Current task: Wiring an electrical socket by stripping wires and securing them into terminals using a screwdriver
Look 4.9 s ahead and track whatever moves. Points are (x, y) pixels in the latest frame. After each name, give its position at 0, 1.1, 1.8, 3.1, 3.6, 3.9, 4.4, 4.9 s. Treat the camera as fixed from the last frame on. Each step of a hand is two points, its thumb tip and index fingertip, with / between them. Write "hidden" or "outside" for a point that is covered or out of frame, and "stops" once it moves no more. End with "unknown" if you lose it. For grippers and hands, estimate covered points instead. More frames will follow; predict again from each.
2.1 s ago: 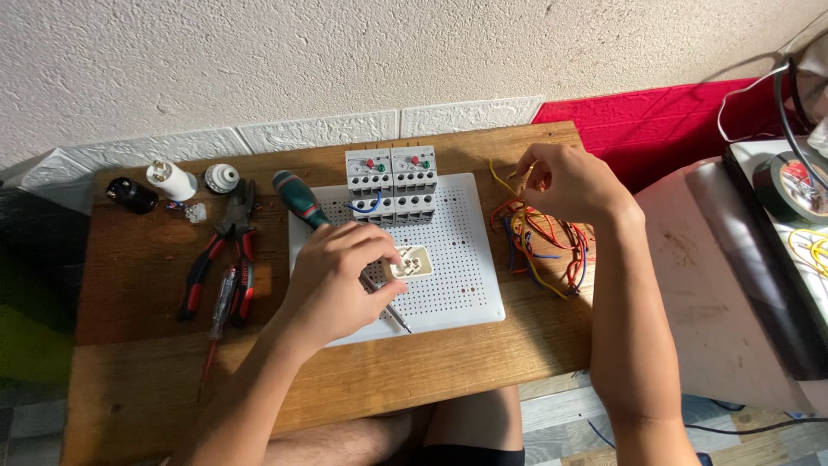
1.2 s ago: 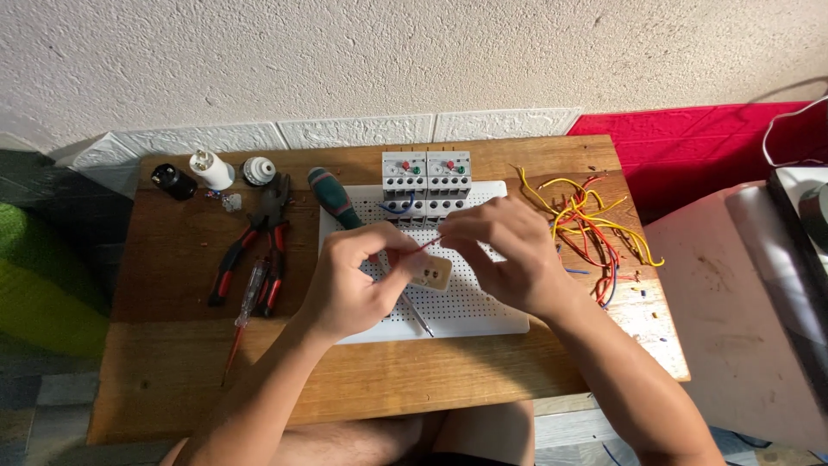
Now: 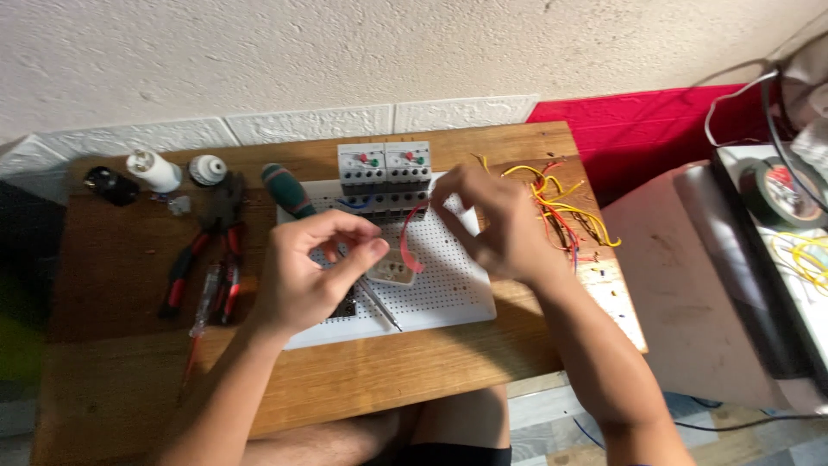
short red wire: hidden hidden hidden (418, 253) (411, 258) (398, 240) (396, 253) (386, 267)
left hand: (381, 241)/(379, 238) (379, 242)/(380, 233) (373, 236)/(377, 229) (380, 250)/(399, 262) (397, 268)/(401, 277) (390, 257)/(395, 270) (390, 259)/(398, 271) (387, 252)/(396, 265)
right hand: (434, 209)/(429, 204) (502, 196)/(499, 191) (514, 249)/(517, 233) (444, 257)/(441, 245) (430, 260)/(427, 249) (415, 258)/(419, 227) (403, 254)/(394, 251) (408, 245)/(399, 251)

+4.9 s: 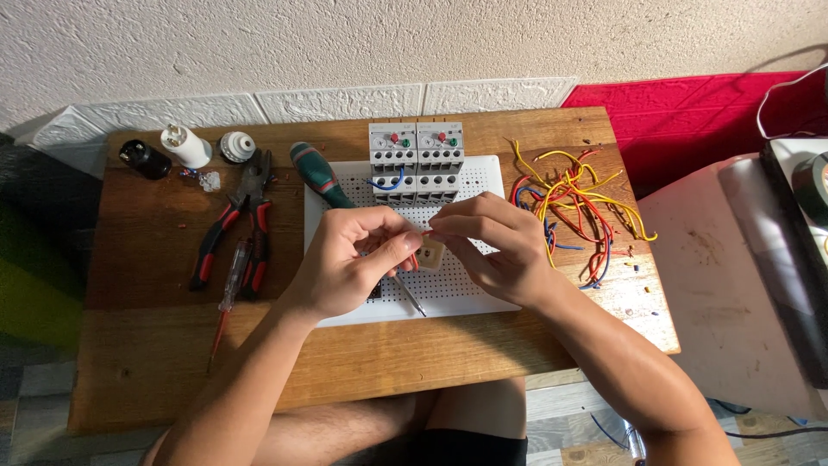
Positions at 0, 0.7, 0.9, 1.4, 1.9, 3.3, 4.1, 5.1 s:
short red wire: (414, 251) (431, 248) (411, 245) (408, 267) (410, 259) (420, 245) (403, 225) (394, 227)
left hand: (415, 236)/(424, 249) (423, 248)/(427, 264) (410, 240)/(416, 257) (412, 243)/(414, 265) (410, 250)/(412, 264) (415, 250)/(414, 266) (392, 206)/(403, 216) (419, 240)/(415, 236)
right hand: (437, 230)/(428, 235) (440, 245)/(440, 247) (435, 253)/(431, 233) (435, 234)/(422, 235) (434, 234)/(428, 243) (438, 232)/(430, 243) (426, 235)/(424, 220) (425, 248)/(425, 249)

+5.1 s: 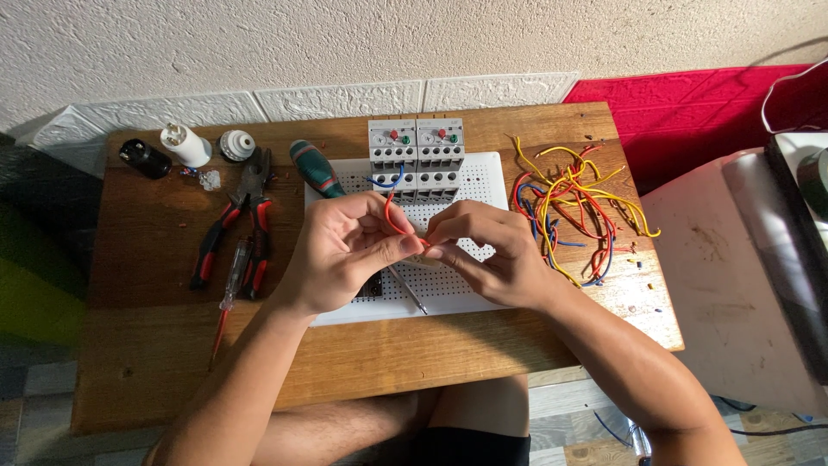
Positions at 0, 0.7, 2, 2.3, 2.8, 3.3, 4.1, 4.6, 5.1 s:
white plastic socket: (422, 258) (422, 258) (422, 258) (422, 258) (422, 258) (422, 258) (422, 258) (415, 243) (414, 241)
short red wire: (393, 225) (404, 230) (405, 244) (405, 241) (408, 232) (423, 226) (421, 239) (402, 215) (394, 214)
left hand: (419, 238)/(415, 234) (410, 232)/(409, 236) (421, 256)/(420, 252) (422, 250)/(423, 251) (417, 244)/(408, 227) (419, 235)/(404, 183) (420, 226)/(431, 235) (395, 215)/(403, 222) (390, 213)/(397, 221)
right hand: (425, 246)/(425, 247) (430, 245)/(440, 213) (452, 233)/(436, 225) (449, 229)/(437, 219) (436, 235)/(436, 205) (427, 235)/(425, 234) (417, 258)/(415, 255) (433, 260)/(421, 225) (439, 252)/(424, 226)

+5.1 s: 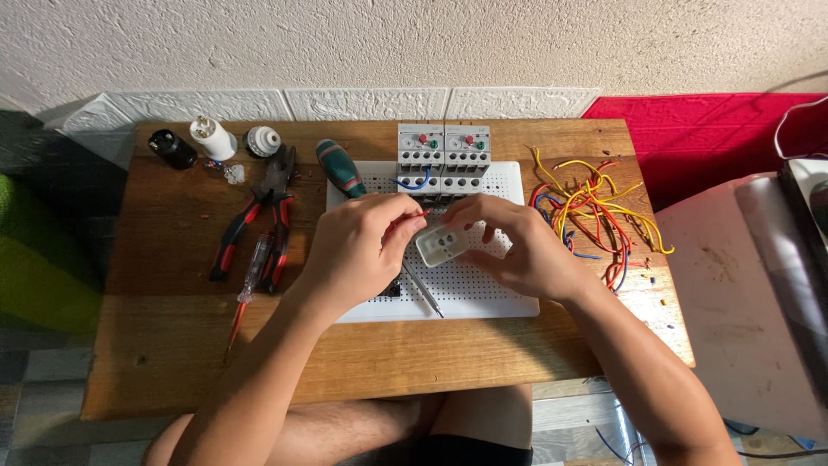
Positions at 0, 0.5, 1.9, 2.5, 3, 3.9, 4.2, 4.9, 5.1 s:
white plastic socket: (441, 242) (439, 222) (244, 110) (413, 200) (417, 209) (417, 223) (418, 226) stops
short red wire: (418, 216) hidden (225, 160) (376, 201) (383, 211) (380, 223) (381, 225) (375, 222) (375, 221)
green-handled screwdriver: (354, 190) (354, 190) (335, 192) (641, 149) (613, 155) (597, 164) (594, 153) (584, 132) (587, 135)
left hand: (414, 215)/(420, 224) (422, 208)/(406, 230) (274, 121)/(233, 113) (419, 219)/(380, 218) (426, 225)/(391, 222) (425, 241)/(387, 235) (422, 245)/(397, 235) (426, 249)/(372, 236) (427, 250)/(373, 235)
right hand: (458, 256)/(446, 229) (445, 248)/(462, 206) (365, 221)/(332, 140) (688, 144)/(729, 137) (649, 151)/(781, 138) (629, 138)/(799, 67) (628, 132)/(779, 44) (668, 108)/(752, 33) (694, 114)/(744, 38)

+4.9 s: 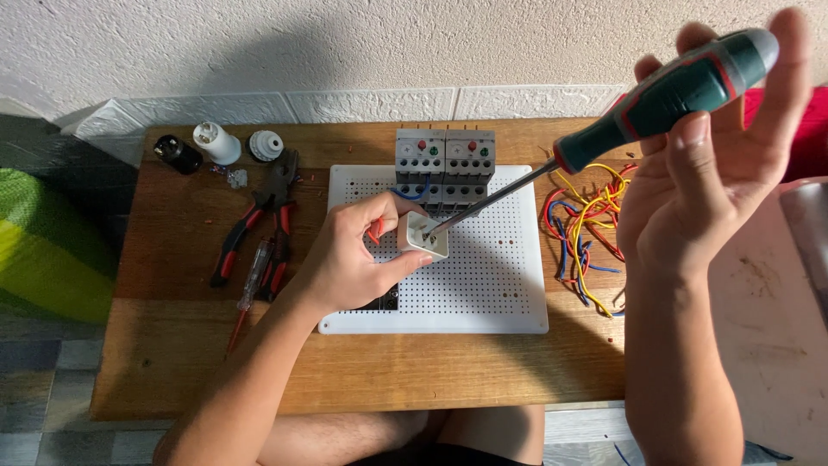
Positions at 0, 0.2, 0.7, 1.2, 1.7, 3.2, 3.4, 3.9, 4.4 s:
right hand: (686, 118)/(792, 28) (717, 123)/(779, 36) (695, 108)/(780, 28) (693, 115)/(772, 44) (699, 125)/(773, 38) (678, 121)/(762, 40) (677, 124)/(763, 41) (675, 130)/(756, 47) (669, 118)/(756, 40)

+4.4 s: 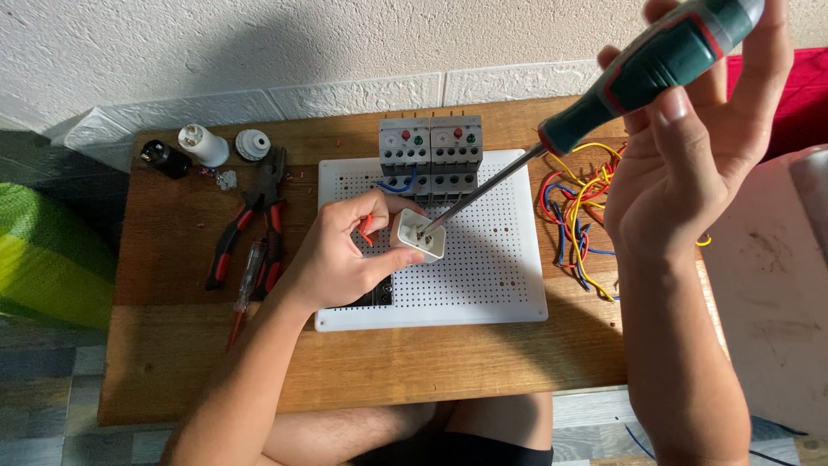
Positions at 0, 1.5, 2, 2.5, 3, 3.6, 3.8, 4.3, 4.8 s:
right hand: (661, 91)/outside (668, 81)/outside (698, 87)/(750, 1) (688, 81)/outside (680, 78)/outside (679, 80)/outside (686, 80)/outside (664, 71)/outside (678, 72)/(741, 12)

